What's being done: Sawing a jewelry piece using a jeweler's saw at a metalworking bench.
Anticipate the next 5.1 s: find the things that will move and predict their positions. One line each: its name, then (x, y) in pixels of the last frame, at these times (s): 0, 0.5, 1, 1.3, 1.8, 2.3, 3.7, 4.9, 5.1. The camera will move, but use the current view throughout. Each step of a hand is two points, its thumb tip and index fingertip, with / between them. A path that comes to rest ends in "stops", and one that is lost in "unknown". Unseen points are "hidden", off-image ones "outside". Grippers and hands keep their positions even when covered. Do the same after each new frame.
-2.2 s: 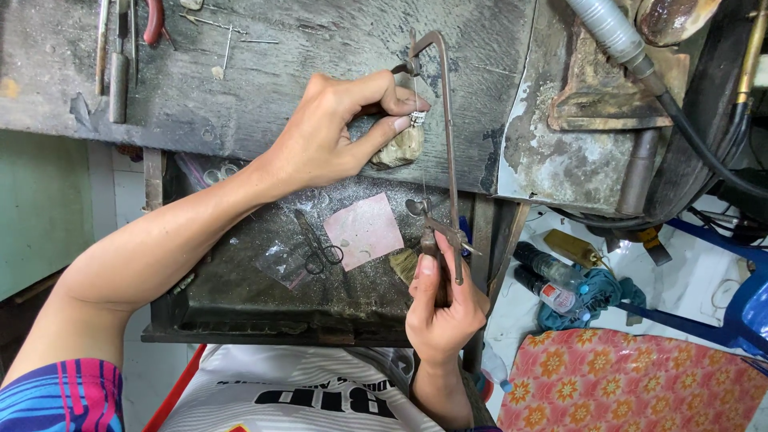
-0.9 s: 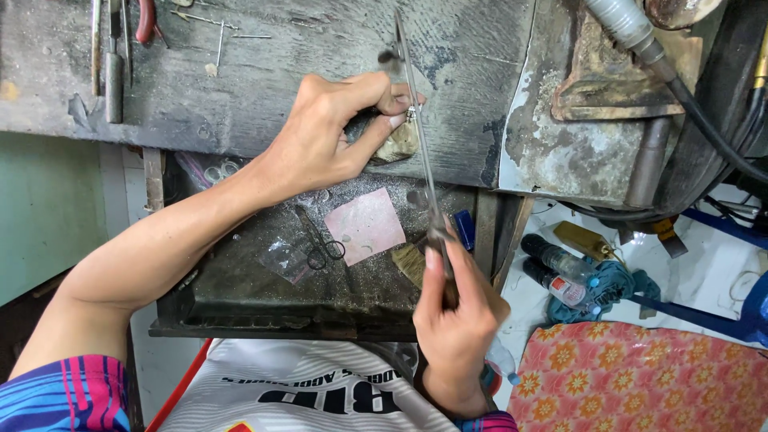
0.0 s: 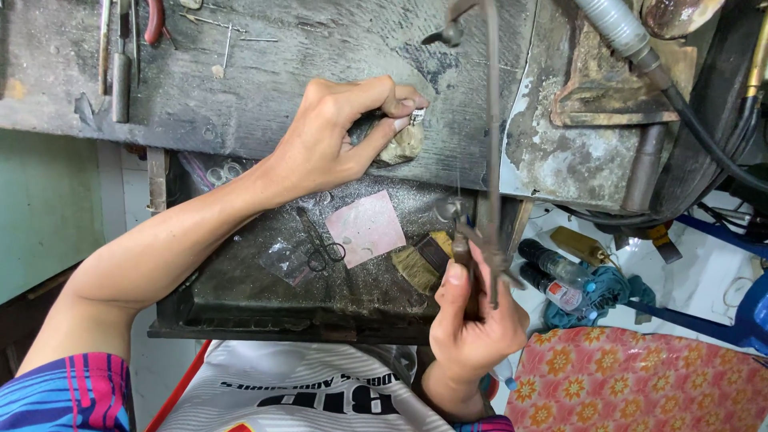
jeweler's saw with wooden handle: (493, 162) (561, 174) (547, 174) (569, 142) (725, 135) (724, 145) (698, 138) (417, 180) (422, 179)
ornate silver ring: (416, 115) (414, 115) (414, 112) (428, 131) (428, 217) (427, 226) (422, 224) (413, 112) (416, 113)
left hand: (398, 118)/(402, 117) (405, 122)/(409, 113) (409, 119)/(415, 105) (423, 139)/(434, 118) (419, 232)/(424, 204) (414, 236)/(422, 213) (410, 236)/(419, 212) (402, 112)/(405, 111) (406, 113)/(409, 107)
right hand: (463, 268)/(473, 246) (478, 267)/(497, 245) (470, 268)/(485, 245) (461, 254)/(500, 228) (459, 233)/(551, 191) (451, 242)/(550, 198) (448, 236)/(538, 191) (412, 266)/(430, 245) (412, 264)/(429, 245)

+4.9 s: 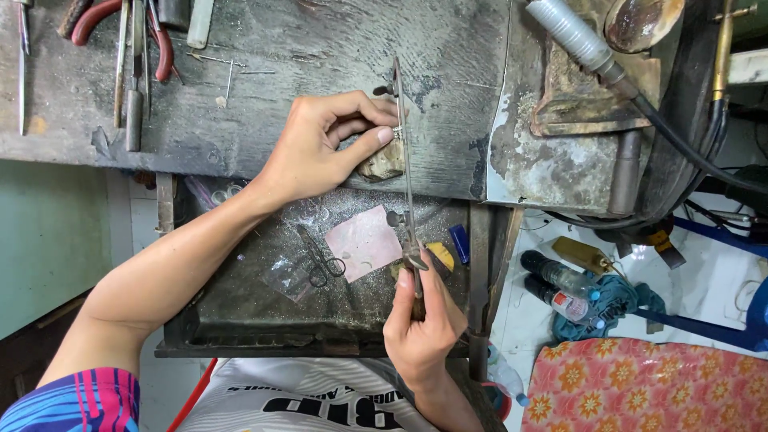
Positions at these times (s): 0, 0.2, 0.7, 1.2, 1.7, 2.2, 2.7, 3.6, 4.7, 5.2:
jeweler's saw with wooden handle: (408, 194) (412, 193) (413, 189) (413, 187) (407, 187) (394, 179) (404, 143) (406, 166) (477, 156) (622, 125)
ornate silver ring: (398, 132) (402, 133) (401, 132) (396, 130) (397, 131) (399, 132) (397, 131) (397, 131) (399, 132) (415, 197)
left hand: (389, 133)/(392, 132) (393, 134)/(395, 128) (393, 135)/(387, 132) (386, 129)/(386, 129) (389, 133)/(382, 132) (387, 135)/(376, 141) (389, 131)/(378, 135) (389, 135)/(380, 138) (389, 136)/(380, 141) (408, 210)/(401, 185)
right hand: (406, 276)/(423, 256) (406, 274)/(421, 256) (401, 273)/(417, 253) (399, 275)/(416, 258) (396, 273)/(411, 253) (397, 271)/(405, 242) (397, 239)/(411, 210) (400, 262)/(414, 234) (419, 264)/(445, 237) (437, 214)/(497, 181)

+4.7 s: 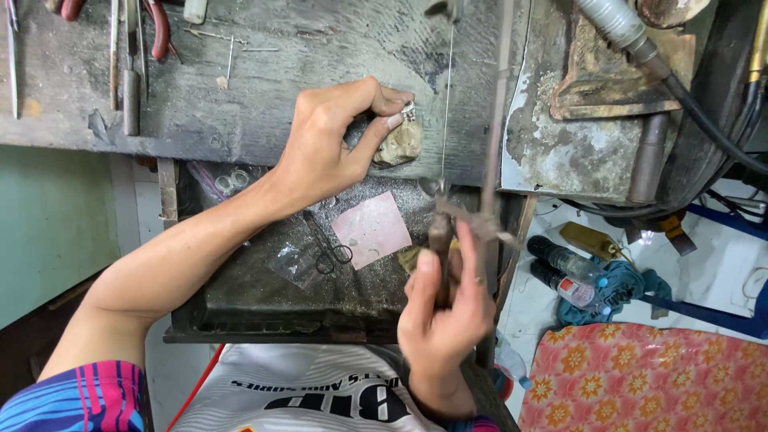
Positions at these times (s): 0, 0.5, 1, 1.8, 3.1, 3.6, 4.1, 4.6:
jeweler's saw with wooden handle: (494, 138) (671, 105) (683, 113) (681, 113) (611, 142) (460, 181) (423, 170) (422, 164)
ornate silver ring: (408, 110) (427, 186) (430, 201) (431, 204) (418, 117) (413, 110) stops
left hand: (397, 115)/(387, 120) (420, 201)/(414, 173) (420, 219)/(414, 190) (425, 223)/(432, 195) (413, 124)/(415, 111) (403, 112)/(411, 103) (404, 112)/(404, 107) (398, 112)/(392, 114)
right hand: (429, 256)/(457, 227) (451, 203)/(517, 167) (446, 216)/(514, 181) (447, 225)/(522, 181) (459, 273)/(539, 234) (431, 265)/(441, 241) (414, 257)/(428, 244) (416, 256)/(429, 239)

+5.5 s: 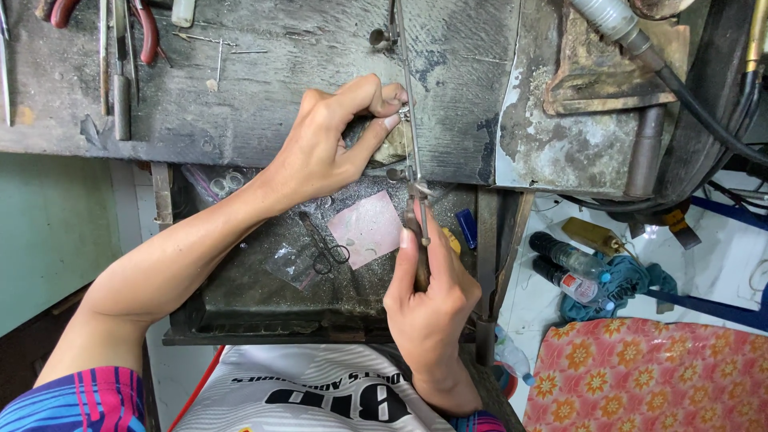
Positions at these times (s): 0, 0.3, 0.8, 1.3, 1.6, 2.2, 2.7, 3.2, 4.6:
jeweler's saw with wooden handle: (414, 134) (413, 133) (426, 170) (430, 126) (505, 140) (507, 152) (439, 128) (437, 117) (447, 167)
left hand: (392, 120)/(382, 120) (392, 119)/(381, 121) (391, 122)/(379, 123) (387, 117)/(376, 119) (388, 119)/(376, 120) (394, 115)/(393, 109) (389, 118)/(378, 120) stops
right hand: (410, 235)/(422, 208) (410, 235)/(419, 207) (417, 265)/(428, 237) (414, 236)/(422, 203) (444, 267)/(461, 237) (445, 270)/(463, 240) (412, 229)/(423, 200) (412, 223)/(423, 194) (422, 263)/(431, 233)

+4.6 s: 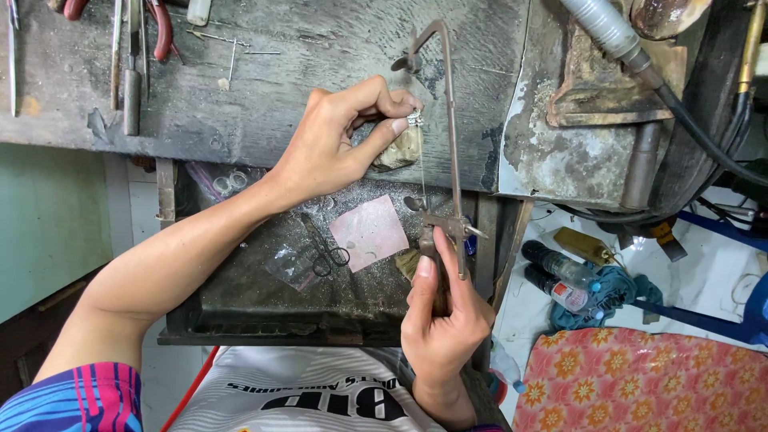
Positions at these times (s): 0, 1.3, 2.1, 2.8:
jeweler's saw with wooden handle: (455, 170) (491, 156) (427, 163) (425, 129)
right hand: (428, 263)/(437, 235) (438, 266)/(453, 240) (410, 259)/(421, 235) (408, 231)/(420, 204)

